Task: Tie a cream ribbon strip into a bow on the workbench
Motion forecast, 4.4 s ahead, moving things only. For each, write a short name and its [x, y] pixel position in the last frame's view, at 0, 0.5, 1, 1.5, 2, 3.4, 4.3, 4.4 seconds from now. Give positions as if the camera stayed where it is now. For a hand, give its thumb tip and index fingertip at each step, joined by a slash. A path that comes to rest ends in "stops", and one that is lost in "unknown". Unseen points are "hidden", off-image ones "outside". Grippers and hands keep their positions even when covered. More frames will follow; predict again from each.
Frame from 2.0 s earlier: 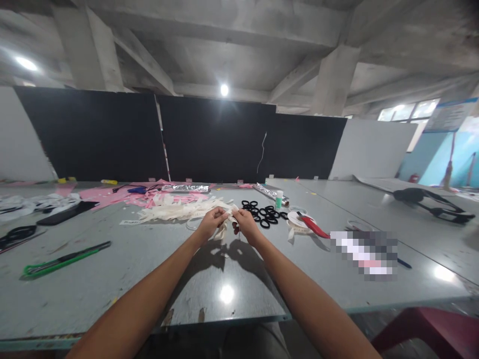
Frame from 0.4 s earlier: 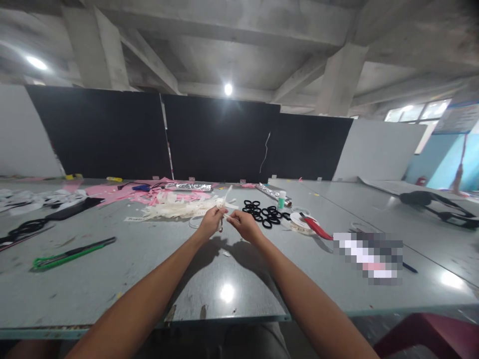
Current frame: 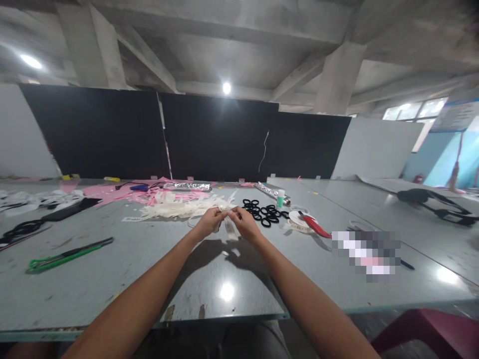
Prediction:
right hand: [229, 214]/[230, 218] [236, 207]/[237, 219] [239, 205]/[240, 217] [240, 205]/[241, 216] [246, 202]/[245, 211] [228, 213]/[230, 218] [235, 211]/[232, 211] [234, 210]/[232, 212]

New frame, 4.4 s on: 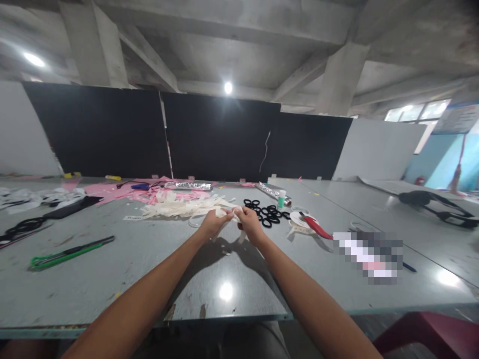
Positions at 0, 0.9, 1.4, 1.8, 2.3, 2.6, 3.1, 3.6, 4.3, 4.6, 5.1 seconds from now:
cream ribbon strip: [234, 216] [232, 217] [232, 216] [234, 218] [229, 218] [232, 219] [233, 219] [230, 222] [226, 213] stops
right hand: [235, 210]/[233, 212] [231, 213]/[231, 214] [236, 209]/[234, 209] [234, 210]/[235, 211] [231, 212]/[230, 216] [235, 208]/[234, 213] [235, 207]/[232, 213] [357, 236]/[352, 232] [232, 207]/[231, 201] [237, 209]/[235, 204] [233, 214]/[229, 213]

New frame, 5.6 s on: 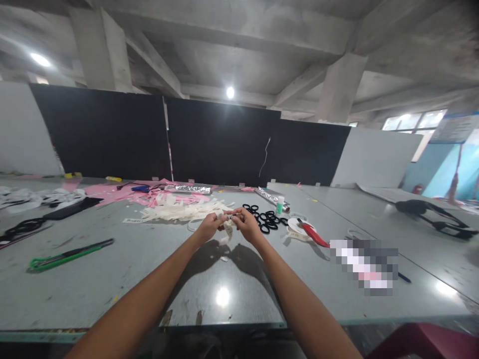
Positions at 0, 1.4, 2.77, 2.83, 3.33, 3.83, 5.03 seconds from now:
cream ribbon strip: [228, 222] [229, 223] [226, 221] [225, 218] [227, 215] [230, 222] [230, 211]
left hand: [229, 215]/[233, 213] [229, 215]/[231, 219] [227, 213]/[226, 217] [228, 215]/[227, 219] [231, 219]/[230, 209] [233, 221]/[232, 208] [230, 221]/[230, 197]
right hand: [233, 217]/[232, 215] [231, 219]/[232, 219] [224, 222]/[222, 215] [224, 222]/[222, 212] [226, 221]/[225, 216] [236, 211]/[228, 214] [234, 215]/[229, 202]

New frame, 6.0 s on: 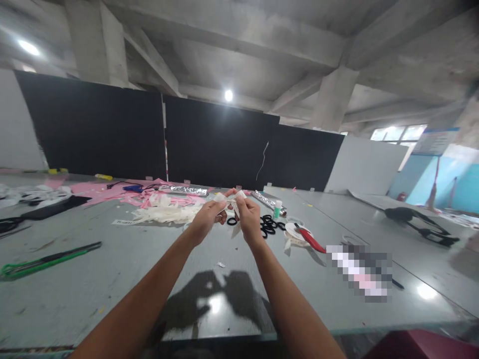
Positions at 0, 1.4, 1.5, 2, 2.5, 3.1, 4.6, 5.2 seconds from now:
cream ribbon strip: [230, 202] [219, 220] [219, 220] [216, 220] [219, 218] [226, 234] [220, 228] [221, 241]
left hand: [227, 201]/[233, 192] [218, 211]/[219, 214] [220, 212]/[219, 215] [213, 210]/[212, 215] [207, 206]/[213, 204] [223, 219]/[219, 219] [222, 220]/[219, 224] [215, 218]/[213, 226]
right hand: [239, 197]/[232, 194] [225, 222]/[218, 213] [225, 221]/[219, 212] [223, 219]/[220, 218] [227, 218]/[227, 209] [229, 216]/[220, 219] [225, 225]/[224, 221] [228, 235]/[225, 236]

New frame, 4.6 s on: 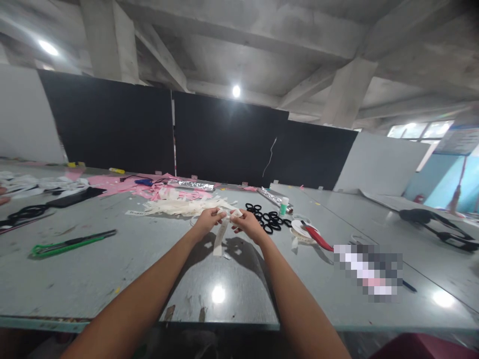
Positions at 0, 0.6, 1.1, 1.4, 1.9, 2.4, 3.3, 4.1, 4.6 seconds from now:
cream ribbon strip: [226, 220] [226, 233] [233, 238] stops
thin white cord loop: hidden hidden [201, 223] [200, 225] [225, 212] [228, 211] [226, 206] [218, 198] [226, 209]
left hand: [227, 213]/[225, 217] [221, 211]/[219, 219] [205, 220]/[206, 217] [204, 222]/[201, 224] [222, 216]/[221, 219] [232, 223]/[233, 212] [232, 218]/[234, 219] [226, 210]/[227, 205] [225, 211]/[228, 208]
right hand: [231, 218]/[229, 214] [233, 228]/[231, 229] [247, 219]/[244, 219] [246, 220]/[243, 220] [232, 219]/[230, 210] [231, 217]/[230, 210] [235, 212]/[235, 208] [238, 209]/[236, 207] [232, 217]/[231, 215]

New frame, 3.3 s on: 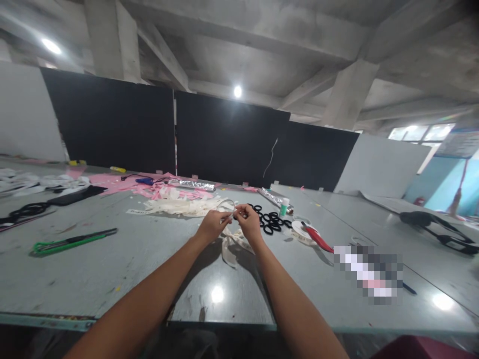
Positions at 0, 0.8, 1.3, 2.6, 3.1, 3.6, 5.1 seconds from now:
thin white cord loop: [227, 206] [219, 199] [227, 209] [223, 212] [223, 213] [224, 214] [232, 212]
left hand: [233, 218]/[234, 219] [227, 211]/[228, 206] [226, 211]/[229, 208] [224, 215]/[228, 213] [225, 216]/[228, 214] [226, 216]/[229, 215] [226, 205]/[234, 207]
right hand: [236, 212]/[236, 208] [239, 209]/[237, 207] [233, 218]/[232, 215] [306, 227]/[314, 232] [313, 230]/[308, 224] [318, 229]/[318, 230] [245, 207]/[242, 202]

